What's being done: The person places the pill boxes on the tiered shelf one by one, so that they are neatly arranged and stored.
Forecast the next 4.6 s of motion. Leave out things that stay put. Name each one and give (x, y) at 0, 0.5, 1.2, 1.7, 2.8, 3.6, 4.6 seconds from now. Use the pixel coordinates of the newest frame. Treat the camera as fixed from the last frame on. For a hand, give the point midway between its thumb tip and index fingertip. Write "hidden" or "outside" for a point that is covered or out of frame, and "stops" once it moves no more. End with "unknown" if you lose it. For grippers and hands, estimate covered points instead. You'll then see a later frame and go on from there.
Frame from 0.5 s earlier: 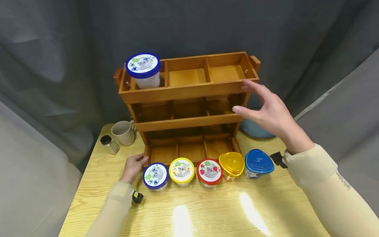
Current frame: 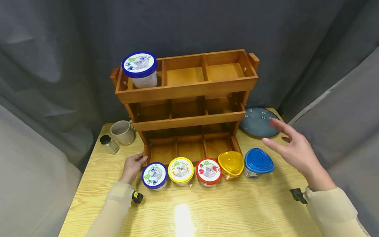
cup with triangular blue lid: (258, 163) (258, 163) (258, 163) (259, 163) (259, 163) (265, 161) (281, 114)
right hand: (271, 129) (276, 152) (271, 162) (266, 160) (264, 159) (272, 156) (289, 109)

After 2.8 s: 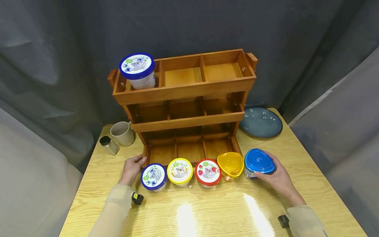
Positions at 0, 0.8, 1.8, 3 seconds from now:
cup with triangular blue lid: (258, 164) (265, 162) (278, 115) (207, 43)
right hand: (264, 160) (272, 157) (288, 109) (217, 36)

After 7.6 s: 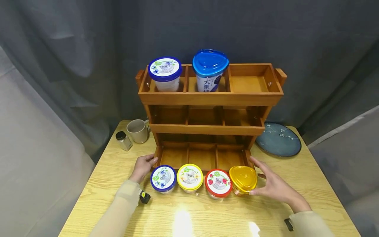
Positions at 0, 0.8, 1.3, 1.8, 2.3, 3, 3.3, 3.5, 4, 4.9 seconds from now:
cup with triangular golden yellow lid: (242, 180) (242, 180) (244, 181) (250, 182) (269, 180) (291, 152) (307, 126) (313, 105) (294, 60) (258, 66)
right hand: (253, 172) (248, 175) (249, 176) (255, 177) (274, 175) (300, 149) (316, 121) (324, 97) (310, 51) (268, 56)

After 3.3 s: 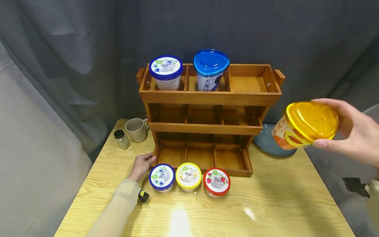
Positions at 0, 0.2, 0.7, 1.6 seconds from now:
cup with triangular golden yellow lid: (304, 126) (311, 105) (293, 61) (257, 67)
right hand: (313, 121) (321, 98) (308, 53) (267, 57)

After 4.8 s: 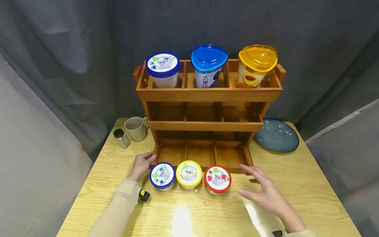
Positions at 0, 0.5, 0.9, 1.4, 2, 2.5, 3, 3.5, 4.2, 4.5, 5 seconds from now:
white cup with round red strawberry lid: (217, 180) (217, 180) (217, 180) (216, 180) (218, 181) (232, 175) (228, 153) (203, 143) (178, 141) (173, 143) (171, 146)
right hand: (243, 175) (229, 178) (224, 177) (222, 176) (223, 177) (238, 171) (235, 149) (210, 141) (183, 140) (178, 141) (177, 144)

